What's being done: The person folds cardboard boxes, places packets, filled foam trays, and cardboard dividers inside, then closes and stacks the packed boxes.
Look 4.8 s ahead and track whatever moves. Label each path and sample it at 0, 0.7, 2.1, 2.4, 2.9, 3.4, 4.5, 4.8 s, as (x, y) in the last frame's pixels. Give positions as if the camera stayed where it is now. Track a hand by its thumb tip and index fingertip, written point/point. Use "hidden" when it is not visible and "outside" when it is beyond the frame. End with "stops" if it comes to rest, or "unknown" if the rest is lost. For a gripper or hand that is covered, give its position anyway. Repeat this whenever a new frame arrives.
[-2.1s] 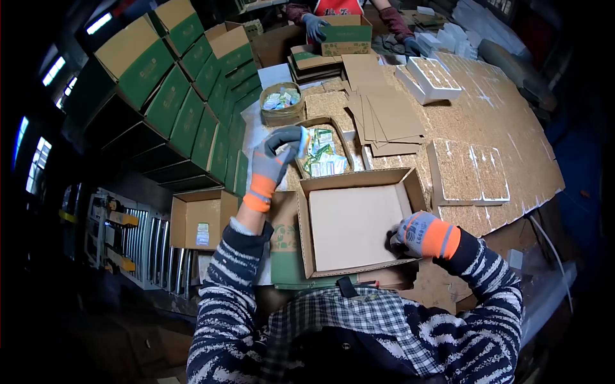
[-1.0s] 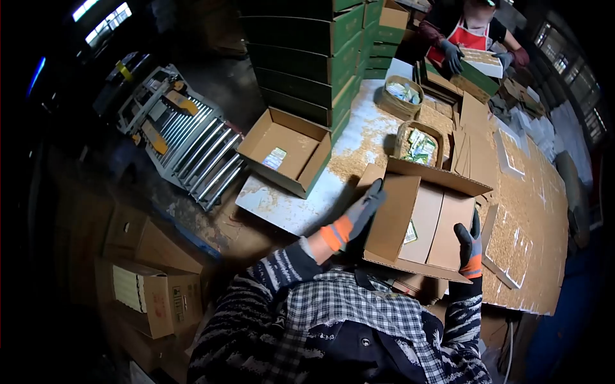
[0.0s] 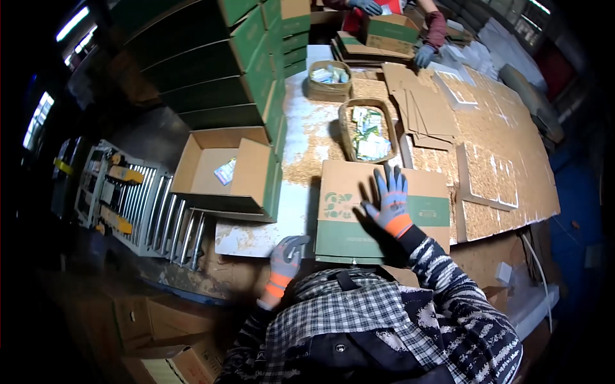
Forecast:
green cardboard box: (382, 213) (441, 192) (401, 180) (418, 192) (408, 179) (415, 216) (409, 192) (403, 196)
cardboard divider: (430, 113) (430, 113) (430, 113) (430, 113) (430, 113) (430, 113) (427, 116) (448, 111)
filled foam tray: (479, 175) (479, 175) (479, 175) (476, 174) (485, 165) (426, 159) (393, 207) (393, 207)
left hand: (298, 250)/(304, 236) (403, 179)/(390, 152) (398, 215)/(402, 186) (407, 217)/(407, 216) (366, 162)/(360, 137) (368, 150)/(361, 134) (366, 128)/(366, 123) (369, 149)/(373, 136)
right hand: (366, 202)/(378, 170) (448, 194)/(459, 171) (414, 223)/(401, 222) (477, 190)/(484, 207) (495, 185)/(506, 184) (484, 168)/(482, 132) (442, 139)/(454, 126) (467, 129)/(470, 121)

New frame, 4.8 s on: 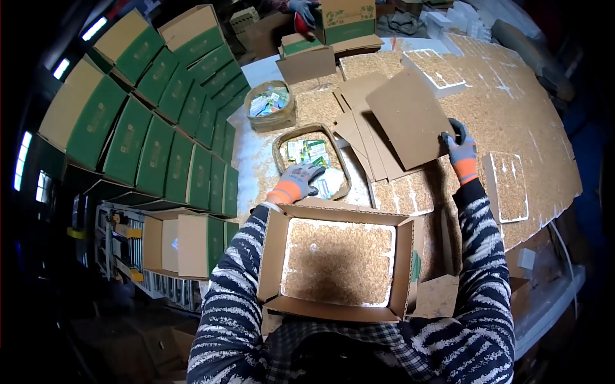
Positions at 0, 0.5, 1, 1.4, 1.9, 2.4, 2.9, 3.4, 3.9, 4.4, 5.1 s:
green cardboard box: (336, 261) (336, 261) (336, 261) (338, 278) (304, 280) (308, 278) (306, 282) (318, 266) (211, 246) (162, 241) (162, 241)
green cardboard box: (397, 288) (397, 288) (397, 288) (397, 288) (397, 288) (397, 288) (397, 288) (397, 288) (397, 288) (397, 288) (305, 284)
cardboard divider: (410, 117) (340, 250) (149, 245) stops
small printed packet: hidden hidden hidden hidden hidden (327, 171) (326, 229) (161, 236) stops
left hand: (315, 188)/(319, 169) (304, 174)/(307, 166) (259, 185)/(265, 168) (270, 295)/(264, 252) (240, 297)/(230, 260) (246, 298)/(232, 261) (236, 288)/(229, 269) (286, 278)/(266, 259) (141, 276)/(130, 272) (177, 275)/(162, 264) (294, 248)/(280, 225)
right hand: (444, 135)/(448, 122) (368, 313)/(356, 304) (358, 324)/(343, 314) (407, 195)/(409, 172) (332, 172)/(332, 169) (317, 181)/(325, 170) (319, 282)/(311, 274) (342, 278)/(356, 244) (254, 267)/(265, 227) (196, 254)/(201, 235) (321, 318)/(308, 293)

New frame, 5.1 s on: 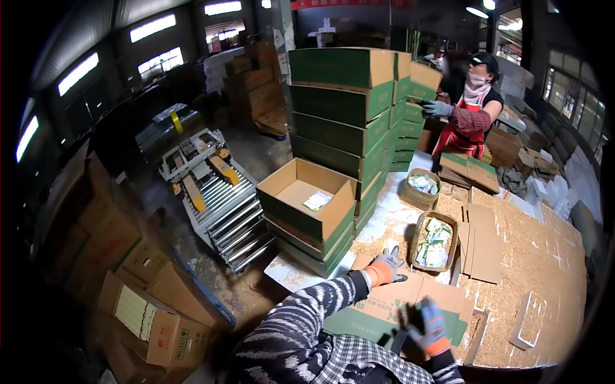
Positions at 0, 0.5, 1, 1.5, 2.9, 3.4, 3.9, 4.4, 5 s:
green cardboard box: (399, 307) (408, 306) (441, 288) (436, 292) (430, 279) (457, 293) (439, 290) (431, 295) (430, 300)
filled foam tray: hidden hidden hidden hidden (506, 333) (504, 336) (497, 347) (524, 275) (483, 275)
left hand: (405, 280)/(400, 261) (419, 278)/(424, 263) (440, 274)/(444, 255) (453, 232)/(451, 216) (422, 272)/(425, 248) (438, 308)/(446, 297) (414, 259)/(419, 243) (418, 245)/(421, 236) (406, 259)/(414, 232)
right hand: (410, 329)/(422, 303) (481, 293)/(501, 265) (470, 299)/(482, 285) (460, 314)/(461, 314) (434, 314)/(437, 302) (491, 348)/(507, 355) (479, 373)/(491, 375) (537, 294)/(551, 272) (470, 278)/(480, 253)

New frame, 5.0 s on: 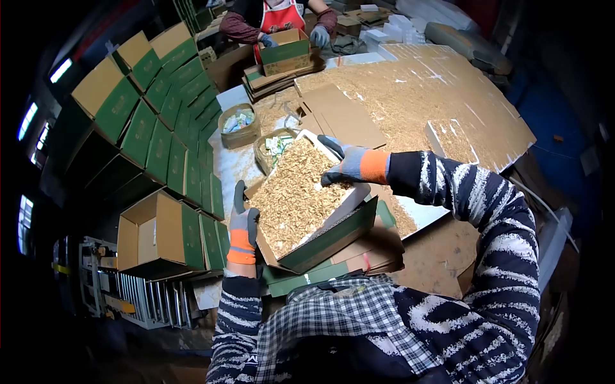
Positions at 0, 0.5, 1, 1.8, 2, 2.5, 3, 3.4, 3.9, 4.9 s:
green cardboard box: (312, 226) (310, 203) (324, 198) (336, 207) (336, 207) (336, 207) (311, 218) (137, 225) (143, 232) (143, 232)
green cardboard box: (341, 257) (341, 257) (341, 257) (341, 257) (341, 257) (341, 257) (341, 257) (341, 257) (341, 257) (321, 194)
cardboard divider: (344, 117) (344, 117) (345, 121) (354, 136) (326, 207) (325, 216) stops
filled foam tray: (303, 197) (309, 186) (332, 152) (332, 152) (332, 152) hidden hidden hidden hidden hidden
small printed packet: hidden hidden hidden hidden (278, 154) (314, 224) (314, 224) (314, 224) (314, 224) hidden
left hand: (255, 212)/(240, 182) (251, 208)/(242, 179) (262, 207)/(258, 183) (290, 168)/(288, 165) (275, 150)/(275, 146) (256, 218)/(246, 197) (264, 238)/(267, 228) (120, 278)/(111, 277) (166, 291)/(150, 298) (283, 199)/(275, 185)
right hand: (323, 183)/(320, 145) (335, 188)/(332, 168) (355, 123)/(364, 96) (408, 143)/(407, 132) (377, 220)/(366, 218) (397, 163)/(390, 142) (347, 201)/(348, 165) (179, 207)/(196, 156) (219, 220)/(220, 193) (371, 206)/(370, 193)

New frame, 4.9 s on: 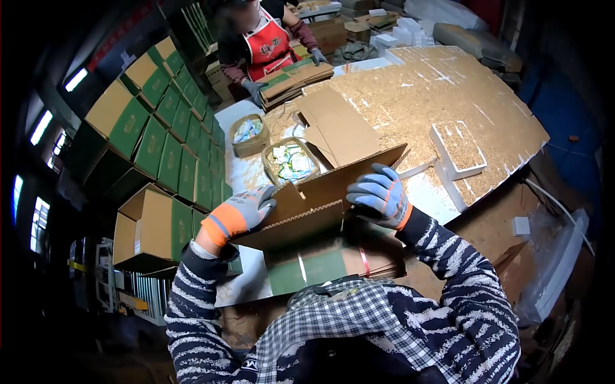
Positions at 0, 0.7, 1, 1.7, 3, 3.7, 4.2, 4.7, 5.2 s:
green cardboard box: (317, 200) (337, 213) (321, 171) (324, 194) (311, 209) (323, 216) (319, 221) stops
cardboard divider: (338, 128) (338, 128) (338, 128) (338, 128) (338, 128) (346, 134) (378, 137) (308, 196) (308, 225)
filled foam tray: (408, 152) (408, 152) (408, 152) (409, 153) (299, 197) (324, 228) (324, 228) (324, 228) hidden
small printed packet: hidden hidden hidden hidden hidden hidden hidden (258, 155) (287, 241)
left hand: (273, 203)/(269, 191) (281, 198)/(287, 185) (245, 208)/(248, 192) (298, 212)/(303, 202) (256, 222)/(245, 198) (266, 197)/(262, 184) (295, 171)/(298, 166) (262, 159)/(263, 155) (242, 221)/(244, 204)
right hand: (356, 210)/(352, 198) (344, 234)/(325, 209) (371, 184)/(372, 161) (399, 157)/(421, 167) (333, 194)/(330, 170) (365, 151)/(379, 133) (404, 144)/(405, 137) (352, 213)/(345, 212) (383, 182)/(382, 148)

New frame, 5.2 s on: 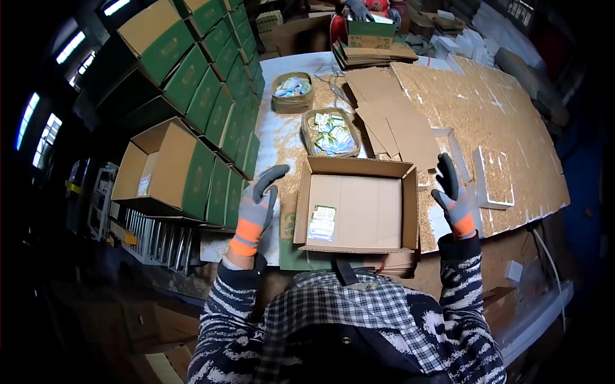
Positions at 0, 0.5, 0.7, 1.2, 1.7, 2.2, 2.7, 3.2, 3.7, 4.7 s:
green cardboard box: (356, 206) (337, 203) (290, 145) (140, 163) (144, 157) stops
bundle of flattened boxes: (346, 259) (346, 259) (346, 259) (346, 259) (346, 259) (344, 223) (360, 229) (376, 232) (375, 240) (374, 242)
red tie strap: (383, 263) (383, 263) (383, 263) (383, 263) (383, 263) (383, 263) (405, 235) (423, 242) (423, 253) (450, 231)
white tie strap: (312, 209) (312, 209) (312, 209) (312, 209) (312, 209) (312, 209) (311, 203) (321, 216) (329, 221) (334, 175)
left hand: (277, 187)/(286, 169) (281, 202)/(294, 193) (153, 238)/(151, 192) (142, 207)/(140, 201) (304, 233)/(278, 197) (311, 199)/(307, 177) (309, 182)/(319, 168) (325, 193)/(328, 171) (309, 262)/(299, 234) (315, 200)/(320, 200)
right hand: (435, 192)/(443, 158) (376, 208)/(390, 175) (356, 171)/(356, 145) (165, 165)/(188, 134) (387, 188)/(410, 162) (380, 199)/(393, 183) (404, 216)/(407, 219) (437, 211)/(448, 193) (413, 290)/(437, 278) (454, 225)/(453, 226)

